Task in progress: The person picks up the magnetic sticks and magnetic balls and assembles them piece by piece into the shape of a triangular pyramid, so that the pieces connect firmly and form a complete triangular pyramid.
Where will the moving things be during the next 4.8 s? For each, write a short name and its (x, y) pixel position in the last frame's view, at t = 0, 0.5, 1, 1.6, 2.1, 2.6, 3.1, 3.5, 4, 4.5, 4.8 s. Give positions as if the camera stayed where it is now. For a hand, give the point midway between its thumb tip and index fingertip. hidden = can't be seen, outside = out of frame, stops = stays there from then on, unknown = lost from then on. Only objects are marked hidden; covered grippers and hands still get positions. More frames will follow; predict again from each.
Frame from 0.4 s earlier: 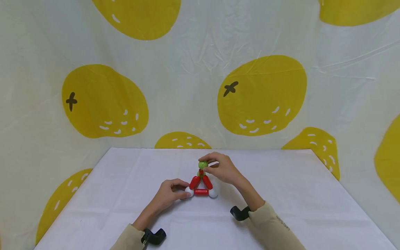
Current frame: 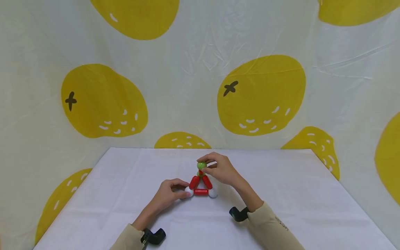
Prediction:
green magnetic ball: (202, 165) (201, 167) (202, 165) (200, 170) (198, 173) (198, 173) (198, 173) (198, 175) (198, 176) stops
right hand: (203, 166) (202, 169) (203, 166) (202, 171) (199, 174) (197, 176) (204, 175) (203, 178) stops

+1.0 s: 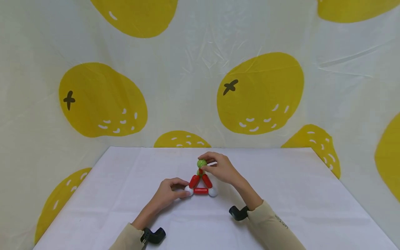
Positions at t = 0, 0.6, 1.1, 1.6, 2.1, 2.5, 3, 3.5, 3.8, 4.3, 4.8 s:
green magnetic ball: (202, 164) (200, 169) (198, 171) (198, 172) (198, 172) (198, 174) (198, 175) stops
right hand: (203, 164) (201, 169) (199, 173) (197, 174) (204, 174) (203, 177) (203, 178) stops

